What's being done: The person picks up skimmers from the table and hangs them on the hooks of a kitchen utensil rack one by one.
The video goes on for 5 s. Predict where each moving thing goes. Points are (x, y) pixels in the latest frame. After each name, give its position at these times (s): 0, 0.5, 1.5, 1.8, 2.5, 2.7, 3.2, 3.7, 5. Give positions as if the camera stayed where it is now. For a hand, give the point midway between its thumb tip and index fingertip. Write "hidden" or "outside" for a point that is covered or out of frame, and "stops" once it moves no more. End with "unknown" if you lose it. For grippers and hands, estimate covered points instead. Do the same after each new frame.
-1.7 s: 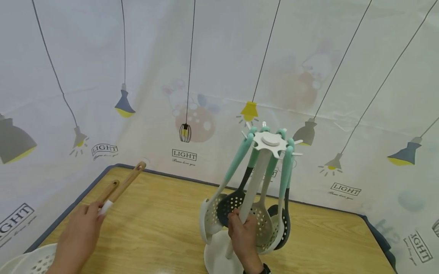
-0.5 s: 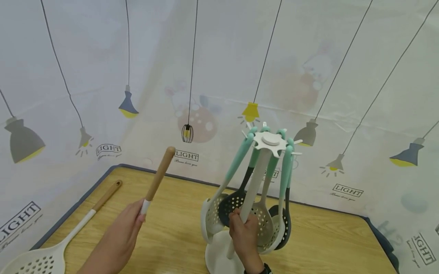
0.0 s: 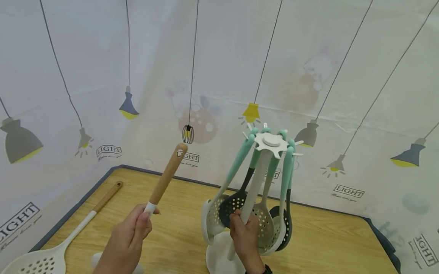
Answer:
white skimmer with wooden handle: (149, 209) (173, 216) (219, 216) (221, 216) (224, 217) (227, 215) (232, 215) stops
left hand: (158, 208) (179, 217) (224, 221) (225, 221) (227, 222) (229, 221) (233, 225) (219, 221) (129, 201)

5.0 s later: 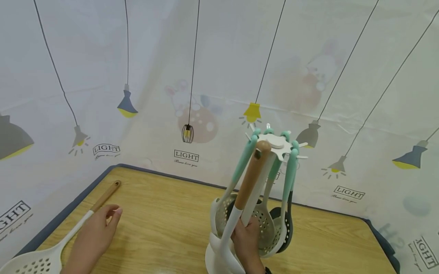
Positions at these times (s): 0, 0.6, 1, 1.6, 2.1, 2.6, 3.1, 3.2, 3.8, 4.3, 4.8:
white skimmer with wooden handle: (84, 219) (89, 213) (89, 215) (97, 222) (105, 227) (109, 221) (116, 215) (117, 213) (130, 211) (133, 214) (139, 219)
left hand: (127, 202) (107, 214) (100, 213) (104, 216) (115, 222) (117, 218) (125, 208) (126, 208) (137, 209) (146, 206) (152, 211)
right hand: (235, 215) (235, 216) (235, 216) (234, 216) (234, 216) (234, 216) (234, 217) (234, 218) (234, 224) (234, 232) (232, 229)

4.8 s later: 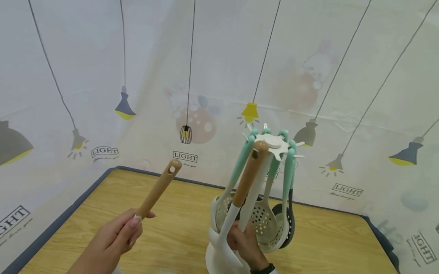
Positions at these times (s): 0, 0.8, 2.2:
white skimmer with wooden handle: (232, 213) (220, 205) (213, 200)
white skimmer with wooden handle: (138, 218) (137, 223) (213, 220)
left hand: (151, 213) (151, 219) (217, 226)

